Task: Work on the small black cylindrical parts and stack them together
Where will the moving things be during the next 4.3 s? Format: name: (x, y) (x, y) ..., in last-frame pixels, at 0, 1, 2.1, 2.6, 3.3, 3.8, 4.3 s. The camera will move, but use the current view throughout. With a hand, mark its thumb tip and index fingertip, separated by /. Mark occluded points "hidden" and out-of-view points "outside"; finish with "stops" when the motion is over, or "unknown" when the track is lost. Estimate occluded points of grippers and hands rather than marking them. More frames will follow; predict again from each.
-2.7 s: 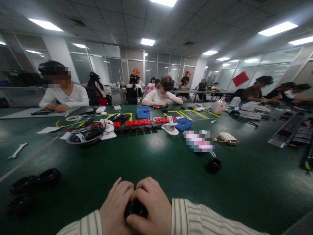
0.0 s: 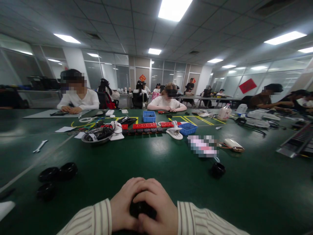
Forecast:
black cylindrical part assembly: (142, 210) (142, 213) (146, 196) (145, 196) (145, 203) (144, 207) (147, 203)
left hand: (143, 227)/(149, 186) (145, 226)/(153, 195) (144, 199)/(144, 189) (144, 194)/(142, 192) (145, 216)/(145, 194) (142, 215)/(142, 203) (147, 209)/(146, 192)

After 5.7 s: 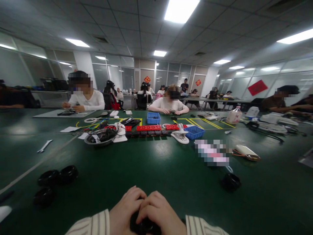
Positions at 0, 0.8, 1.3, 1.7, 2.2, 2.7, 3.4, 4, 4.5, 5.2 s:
black cylindrical part assembly: (144, 224) (147, 219) (148, 214) (147, 213) (148, 214) (145, 225) (147, 218) (145, 224) (148, 214) (146, 216)
left hand: outside/(146, 218) (141, 232)/(146, 210) (149, 228)/(150, 202) (146, 215)/(142, 208) (148, 228)/(149, 201) (141, 234)/(146, 217) outside/(146, 206) outside/(142, 215) (148, 228)/(147, 203) outside/(147, 197)
right hand: outside/(136, 224) (138, 227)/(144, 211) (144, 226)/(142, 199) (139, 220)/(143, 207) (140, 229)/(140, 203) (142, 231)/(138, 225) (137, 231)/(145, 205) outside/(136, 226) (140, 225)/(145, 202) (139, 228)/(140, 197)

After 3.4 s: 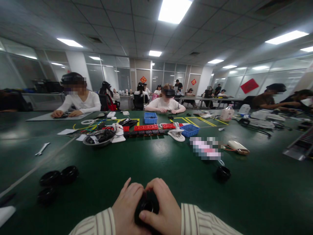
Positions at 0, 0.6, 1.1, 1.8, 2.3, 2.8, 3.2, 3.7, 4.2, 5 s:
left hand: outside/(146, 199) (148, 227)/(143, 207) (149, 218)/(147, 197) (149, 228)/(146, 191) (146, 228)/(145, 208) outside/(145, 198) (141, 226)/(148, 210) outside/(147, 197) (143, 225)/(145, 208) outside/(146, 201)
right hand: (138, 216)/(145, 197) (137, 224)/(138, 215) (141, 213)/(144, 194) (140, 216)/(140, 190) (140, 220)/(132, 214) (139, 214)/(144, 194) (147, 217)/(141, 209) (143, 221)/(142, 195) (137, 226)/(142, 206) (135, 225)/(143, 203)

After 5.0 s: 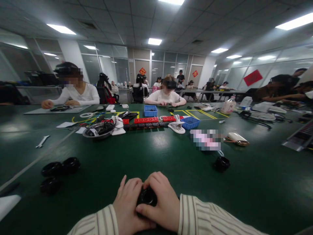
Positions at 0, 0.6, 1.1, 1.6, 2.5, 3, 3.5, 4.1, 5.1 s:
black cylindrical part assembly: (147, 200) (146, 209) (146, 206) (146, 210) (143, 207) (146, 204) (144, 208) (147, 201) (147, 201)
left hand: (152, 223)/(147, 189) (146, 224)/(152, 185) (147, 221)/(146, 201) (148, 227)/(153, 193) (144, 219)/(150, 200) (150, 222)/(148, 191) (143, 216)/(149, 201) (151, 233)/(149, 187) (154, 229)/(148, 193)
right hand: (136, 211)/(145, 191) (143, 215)/(135, 206) (136, 217)/(143, 200) (140, 220)/(133, 204) (146, 219)/(137, 220) (136, 216)/(140, 194) (148, 217)/(135, 205) (139, 214)/(142, 188) (137, 211)/(144, 192)

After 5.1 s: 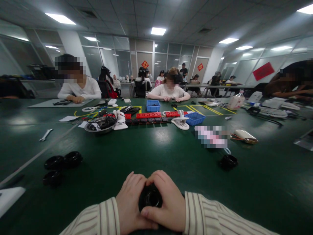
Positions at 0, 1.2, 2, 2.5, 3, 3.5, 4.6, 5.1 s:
black cylindrical part assembly: (150, 199) (150, 199) (151, 199) (149, 205) (151, 200) (149, 209) (149, 203) (150, 201)
left hand: (157, 227)/(150, 189) (148, 210)/(149, 194) (156, 219)/(152, 185) (146, 214)/(150, 199) (154, 219)/(152, 187) (149, 216)/(155, 195) (146, 213)/(150, 197) (152, 226)/(155, 183)
right hand: (140, 210)/(146, 190) (143, 207)/(147, 195) (142, 215)/(144, 187) (155, 217)/(141, 206) (141, 210)/(147, 189) (151, 221)/(146, 223) (148, 213)/(144, 202) (143, 218)/(143, 189)

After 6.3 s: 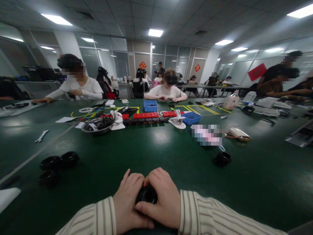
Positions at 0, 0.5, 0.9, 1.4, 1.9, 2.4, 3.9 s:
black cylindrical part assembly: (147, 196) (145, 203) (148, 194) (144, 201) (147, 197) (145, 203) (145, 200)
left hand: (151, 224)/(148, 187) (146, 212)/(151, 192) (151, 218)/(148, 186) (143, 208)/(148, 195) (149, 215)/(151, 185) (146, 213)/(151, 192) (144, 211)/(148, 192)
right hand: (134, 207)/(145, 190) (148, 216)/(139, 219) (136, 203)/(146, 185) (146, 209)/(137, 202) (137, 207)/(141, 187) (149, 218)/(140, 220) (140, 208)/(140, 195)

